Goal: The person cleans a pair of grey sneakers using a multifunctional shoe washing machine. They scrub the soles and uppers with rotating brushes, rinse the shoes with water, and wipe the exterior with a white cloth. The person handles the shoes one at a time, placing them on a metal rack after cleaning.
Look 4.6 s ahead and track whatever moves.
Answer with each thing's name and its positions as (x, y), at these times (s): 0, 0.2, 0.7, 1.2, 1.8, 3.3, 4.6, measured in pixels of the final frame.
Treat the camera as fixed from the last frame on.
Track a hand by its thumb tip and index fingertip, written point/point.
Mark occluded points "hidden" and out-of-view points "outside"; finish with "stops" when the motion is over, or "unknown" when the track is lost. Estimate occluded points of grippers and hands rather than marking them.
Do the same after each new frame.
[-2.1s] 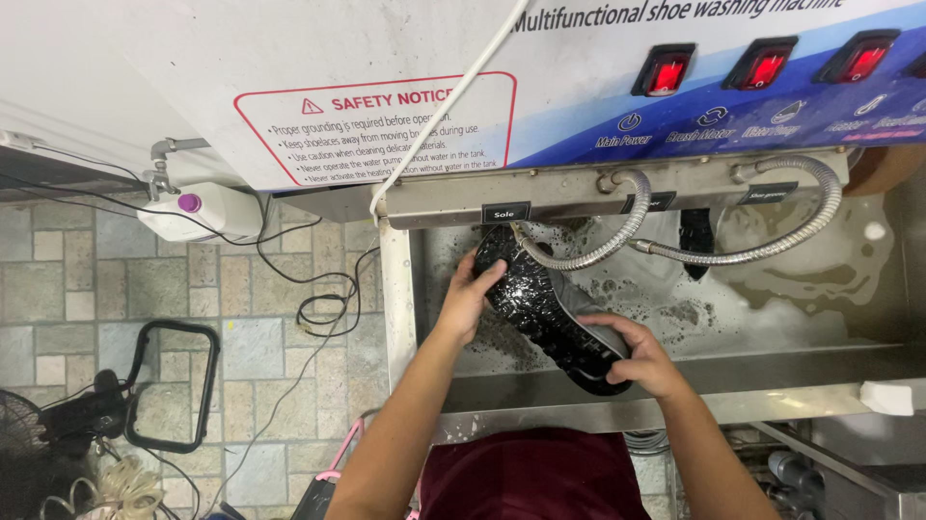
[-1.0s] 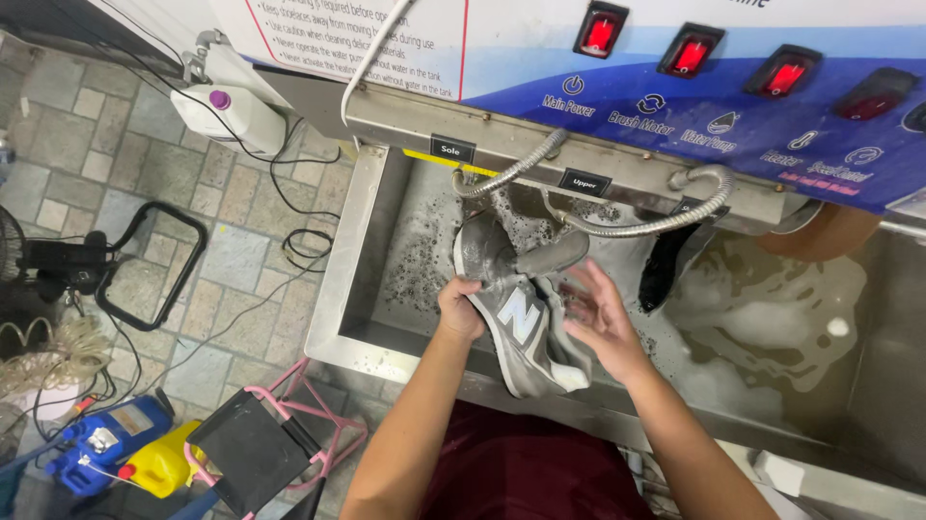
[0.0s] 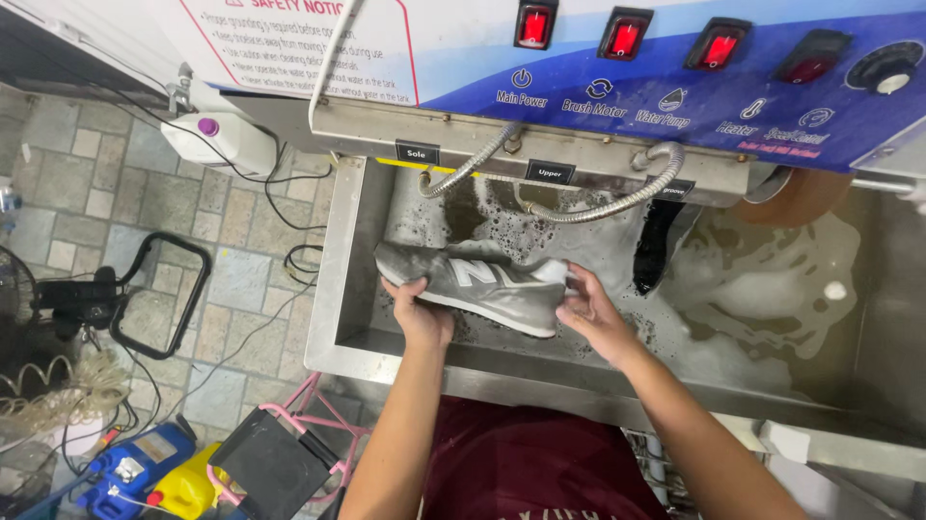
grey sneaker with white N logo: (472, 287) (493, 275) (534, 271) (449, 256) (414, 249) (502, 289) (503, 263)
left hand: (419, 282)/(391, 251) (446, 285)/(410, 268) (487, 316)/(480, 263) (422, 306)/(392, 262) (383, 289)/(384, 257) (487, 303)/(480, 276) outside
right hand: (558, 309)/(566, 266) (557, 302)/(558, 274) (580, 283)/(592, 260) (618, 51)/(647, 38) (587, 40)/(610, 30) (546, 295)/(553, 265) (553, 272)/(553, 257)

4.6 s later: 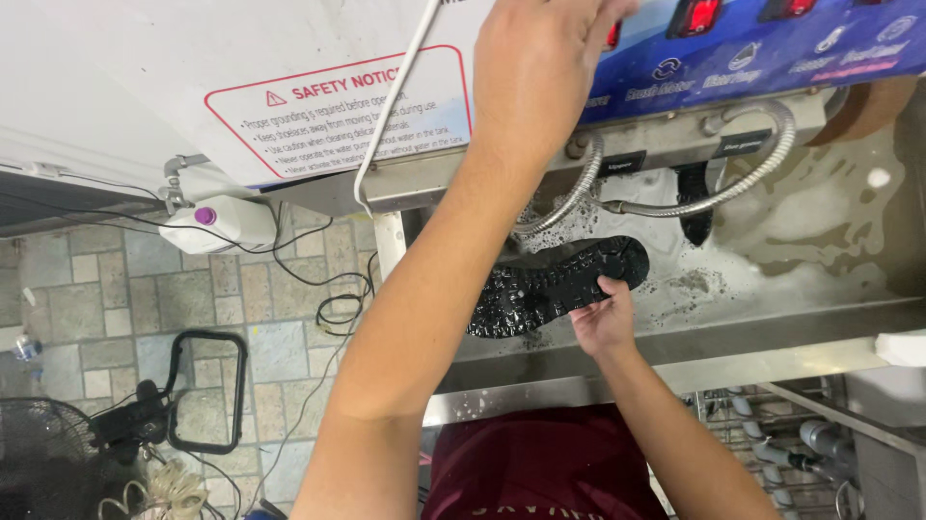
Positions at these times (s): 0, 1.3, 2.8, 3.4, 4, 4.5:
grey sneaker with white N logo: (550, 287) (512, 230) (459, 234) (450, 244) (433, 267) (501, 292)
left hand: (626, 6)/outside (456, 234)/(456, 210) (376, 234)/(384, 213) (374, 255)/(384, 216) (363, 298)/(373, 258) (482, 366)/(473, 322)
right hand: (604, 281)/(597, 264) (577, 202)/(563, 193) (543, 186)/(520, 186) (540, 220)/(522, 207) (516, 228)/(505, 223) (517, 293)/(515, 273)

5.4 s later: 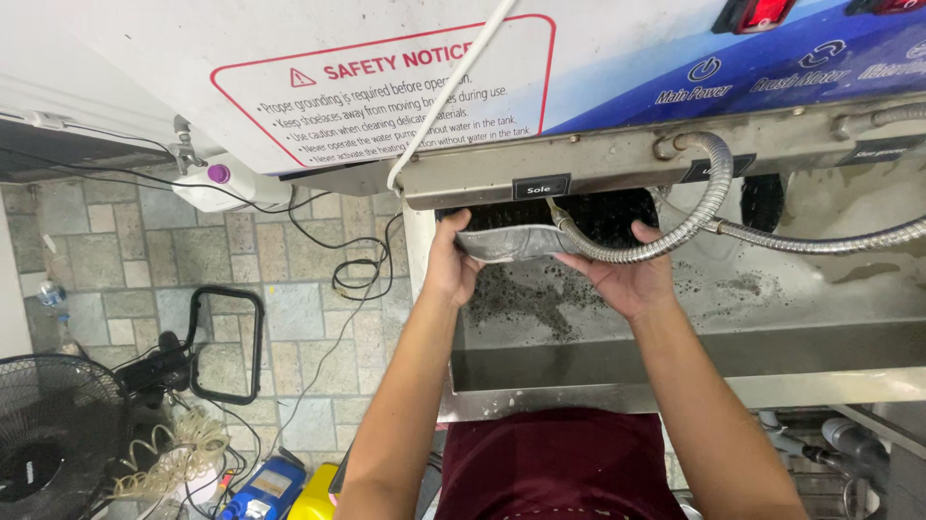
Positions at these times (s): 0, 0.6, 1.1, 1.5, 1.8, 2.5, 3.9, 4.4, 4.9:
grey sneaker with white N logo: (550, 231) (552, 223) (534, 227) (507, 234) (477, 239) (438, 249) (444, 263) (517, 277) (561, 249)
left hand: (461, 214)/(472, 205) (467, 209)/(469, 186) (448, 220)/(443, 190) (426, 237)/(423, 208) (401, 254)/(397, 224) (365, 285)/(379, 254) (356, 313)/(376, 276) (447, 328)/(428, 261) (497, 223)/(477, 195)
right hand: (636, 223)/(595, 201) (643, 218)/(620, 190) (622, 210)/(597, 183) (595, 210)/(580, 188) (563, 204)/(551, 187) (503, 211)/(496, 199) (500, 279)/(501, 257) (605, 265)/(600, 234) (636, 256)/(626, 239)

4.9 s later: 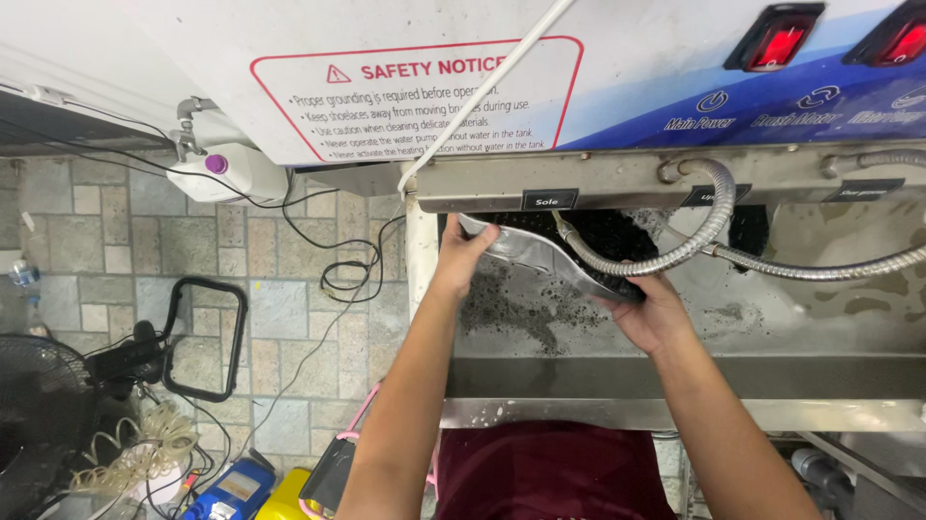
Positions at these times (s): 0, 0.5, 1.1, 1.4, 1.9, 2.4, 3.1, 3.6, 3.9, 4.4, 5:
grey sneaker with white N logo: (557, 257) (566, 255) (559, 246) (571, 272) (552, 278) (555, 302) (560, 301) (503, 266) (505, 273) (485, 300) (491, 321)
left hand: (495, 229)/(476, 200) (479, 219)/(476, 205) (469, 214)/(471, 203) (488, 257)/(490, 215) (479, 206)/(490, 191) (473, 215)/(500, 200) (503, 350)/(480, 285) (522, 313)/(477, 290) (526, 317)/(482, 297) (506, 343)/(470, 307) (518, 354)/(502, 330)
right hand: (630, 268)/(621, 251) (629, 260)/(615, 261) (635, 255)/(617, 252) (646, 307)/(642, 266) (602, 325)/(607, 269) (600, 383)/(607, 296) (621, 311)/(618, 271) (512, 245)/(506, 229) (505, 254)/(507, 218) (787, 74)/(832, 58) (887, 223)/(913, 210)

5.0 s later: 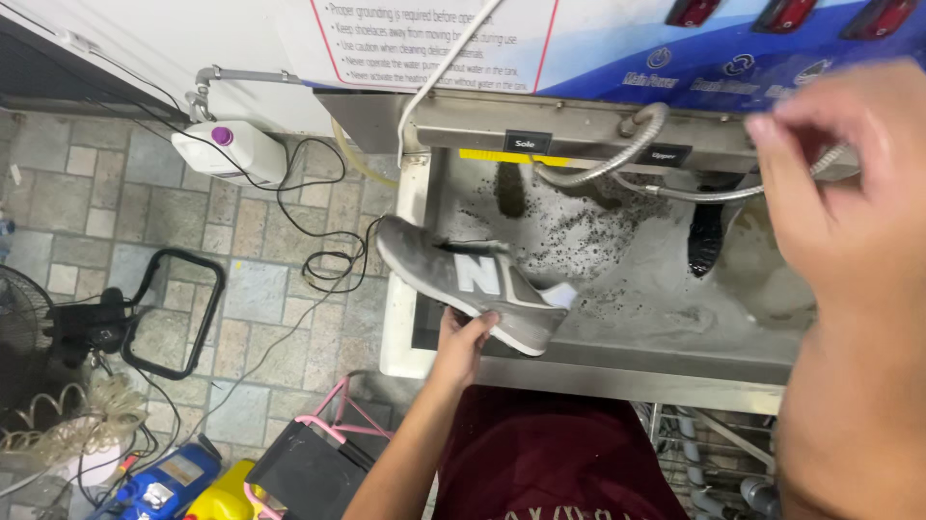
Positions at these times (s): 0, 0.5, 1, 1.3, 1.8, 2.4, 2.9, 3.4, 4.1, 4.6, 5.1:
grey sneaker with white N logo: (470, 286) (396, 346) (400, 361) (421, 380) (421, 367) (358, 291) (358, 289) (361, 292) (367, 305) stops
white cleaning sponge: (871, 391) (876, 396) (749, 301) (697, 290) (605, 272) (482, 248) (392, 242) (396, 252) (392, 258) (396, 307) (391, 244)
left hand: (492, 317)/(480, 298) (427, 364)/(422, 354) (430, 380)/(392, 392) (441, 388)/(385, 369) (419, 409)/(393, 345) (398, 337)/(333, 333) (395, 311)/(347, 324) (399, 313)/(369, 324) (371, 313)/(360, 313) stops
right hand: (780, 159)/(796, 144) (844, 390)/(890, 365) (740, 309)/(760, 287) (649, 281)/(658, 282) (604, 276)/(609, 272) (467, 261)/(475, 241) (389, 268)/(383, 243) (395, 278)/(384, 268) (400, 281)/(385, 272) (409, 324)/(388, 319) (396, 259)/(381, 233)

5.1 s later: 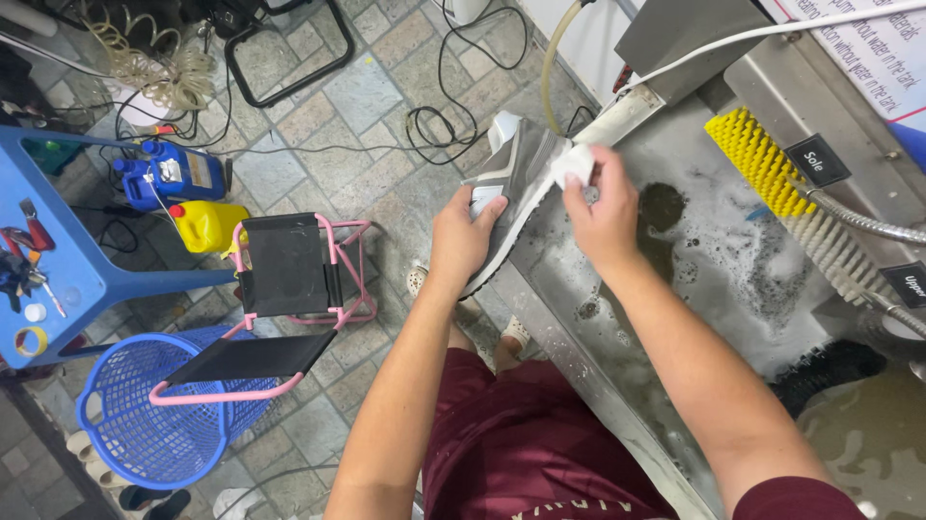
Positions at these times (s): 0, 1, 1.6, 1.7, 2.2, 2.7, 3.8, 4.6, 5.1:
grey sneaker with white N logo: (502, 192) (519, 184) (528, 180) (529, 182) (527, 180) (522, 178) (475, 193) (485, 195) (486, 196)
white cleaning sponge: (574, 165) (541, 219) (531, 256) (544, 241) (548, 231) (536, 249) (537, 236) (555, 293) (556, 283)
left hand: (500, 198)/(481, 192) (516, 201)/(493, 197) (522, 196)/(502, 186) (522, 198)/(501, 186) (523, 193)/(502, 182) (519, 193)/(499, 180) (497, 206)/(475, 190) (518, 214)/(494, 194) (520, 214)/(499, 195)
right hand: (569, 180)/(583, 148) (538, 226)/(537, 210) (523, 258)/(521, 251) (533, 242)/(530, 235) (534, 234)/(533, 231) (524, 264)/(524, 256) (534, 238)/(532, 218) (549, 291)/(554, 275) (549, 287)/(558, 272)

